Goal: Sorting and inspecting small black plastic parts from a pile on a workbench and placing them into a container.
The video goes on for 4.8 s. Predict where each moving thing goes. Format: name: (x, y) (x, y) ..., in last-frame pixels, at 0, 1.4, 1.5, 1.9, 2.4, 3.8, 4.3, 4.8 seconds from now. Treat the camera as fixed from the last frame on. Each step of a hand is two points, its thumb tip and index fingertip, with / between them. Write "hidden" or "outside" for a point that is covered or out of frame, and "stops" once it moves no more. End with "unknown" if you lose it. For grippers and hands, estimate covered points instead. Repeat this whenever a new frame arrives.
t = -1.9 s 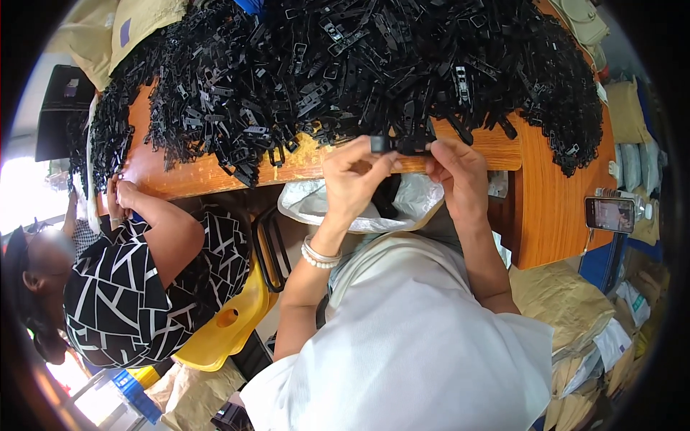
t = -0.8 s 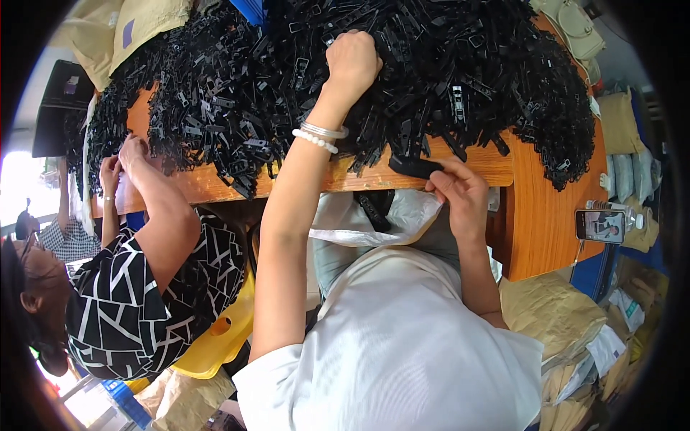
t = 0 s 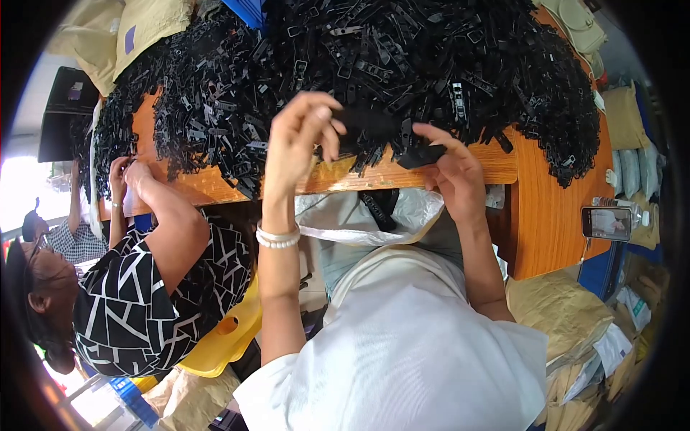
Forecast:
black plastic buckle assembly: (420, 156) (391, 196) (392, 200) hidden hidden hidden hidden hidden
black plastic buckle assembly: hidden hidden hidden hidden (274, 158) (391, 183) (424, 191) (423, 189)
left hand: (325, 103)/(338, 104) (394, 214)/(392, 180) (398, 220)/(394, 187) (284, 175)/(282, 170) (258, 142)/(260, 131) (397, 192)/(396, 165) (414, 194)/(426, 172) (414, 201)/(411, 171)
right hand: (439, 156)/(426, 143) (405, 201)/(405, 171) (408, 202)/(406, 177) (404, 210)/(394, 203) (420, 203)/(414, 198) (485, 150)/(483, 142) (440, 179)/(441, 174) (433, 185)/(433, 177)

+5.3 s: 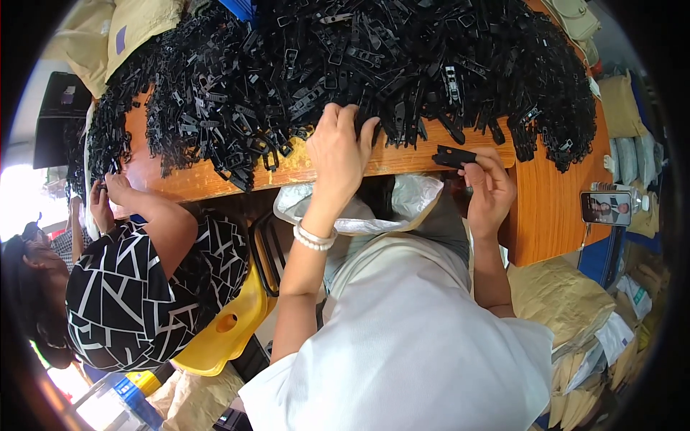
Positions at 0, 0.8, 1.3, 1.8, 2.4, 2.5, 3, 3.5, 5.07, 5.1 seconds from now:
black plastic buckle assembly: (454, 157) (399, 166) (396, 169) (399, 167) (409, 175) (406, 176) (402, 159) (410, 153) hidden hidden
left hand: (376, 123)/(365, 115) (359, 143)/(392, 144) (380, 160)/(400, 169) (412, 173)/(412, 182) (359, 13)/(368, 7) (365, 18)/(375, 15) (328, 16)/(330, 5) (376, 159)/(386, 127) (255, 146)/(257, 139) (254, 144)/(255, 136)
right hand: (463, 168)/(460, 164) (417, 171)/(411, 166) (415, 176)/(418, 174) (422, 176)/(420, 154) (429, 172)/(420, 162) (426, 174)/(417, 164) (421, 159)/(412, 148) (428, 156)/(428, 132) (410, 196)/(405, 189) (413, 192)/(409, 185)

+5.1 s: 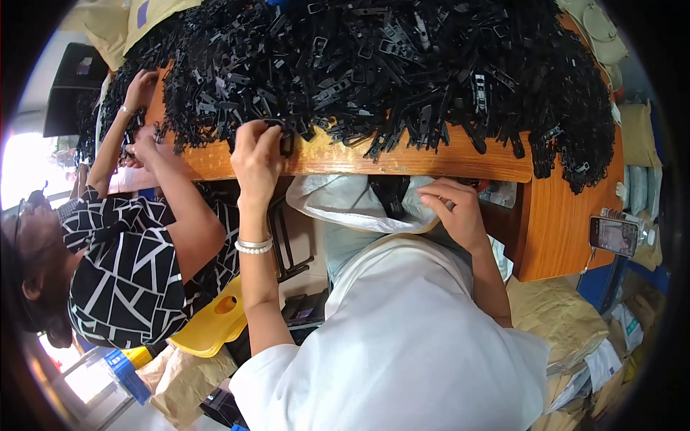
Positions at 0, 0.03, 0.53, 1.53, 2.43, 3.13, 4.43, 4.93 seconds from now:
black plastic buckle assembly: (286, 143) (288, 142) (356, 144) (402, 164) (423, 192) (423, 195) (437, 155) (419, 159)
left hand: (273, 134)/(276, 127) (272, 131)/(274, 124) (355, 148)/(343, 138) (394, 167)/(396, 137) (413, 171)/(425, 189) (415, 173)/(425, 193) (415, 139)/(423, 165) (425, 169)/(423, 162)
right hand: (425, 199)/(421, 191) (428, 195)/(424, 188) (524, 154)/(526, 149) (532, 172)/(539, 163) (446, 203)/(438, 193) (439, 203)/(438, 197) (454, 165)/(456, 160) (433, 171)/(436, 152)

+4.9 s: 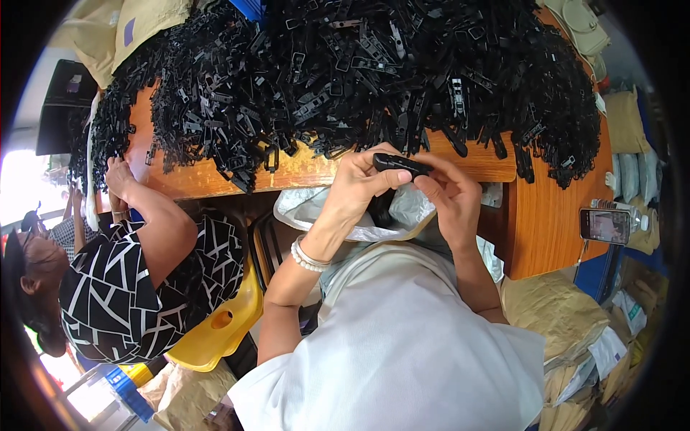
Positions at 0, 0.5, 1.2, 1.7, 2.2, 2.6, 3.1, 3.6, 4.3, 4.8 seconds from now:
black plastic buckle assembly: (402, 165) (418, 173) (405, 174) (384, 197) (393, 192) (390, 203) (383, 206) hidden hidden hidden
long black plastic strip: hidden hidden (320, 31) (402, 158) (393, 171) hidden hidden hidden hidden hidden
black plastic buckle assembly: hidden hidden hidden hidden hidden hidden hidden (284, 174) (293, 165) (302, 183)
black rectangular plastic frame: hidden hidden hidden hidden hidden hidden hidden (275, 159) (301, 160) (301, 160)
left hand: (408, 175)/(406, 169) (333, 36)/(340, 31) (332, 39)/(324, 33) (394, 161)/(395, 158) (395, 205)/(390, 164) (391, 216)/(386, 181) (317, 177)/(314, 169) (285, 177)/(279, 179) (285, 176)/(287, 174) (302, 195)/(294, 175)
right hand: (417, 176)/(418, 158) (439, 177)/(432, 162) (424, 180)/(417, 166) (408, 196)/(403, 177) (408, 198)/(409, 177) (400, 204)/(399, 180) (397, 207)/(393, 189) (418, 201)/(412, 192) (538, 155)/(540, 156) (529, 172)/(531, 166)

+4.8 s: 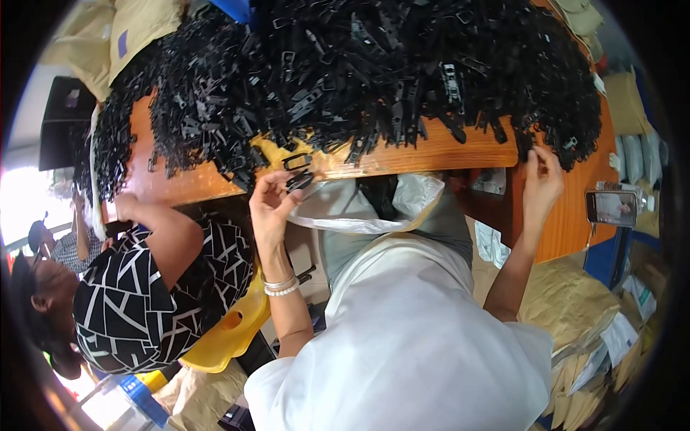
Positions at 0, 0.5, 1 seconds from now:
black plastic buckle assembly: (300, 181) (377, 195) (405, 182)
left hand: (301, 193)/(291, 174) (377, 214)/(377, 184) (378, 177)/(381, 167)
right hand: (528, 154)/(530, 147) (405, 203)/(394, 193) (427, 192)/(421, 181)

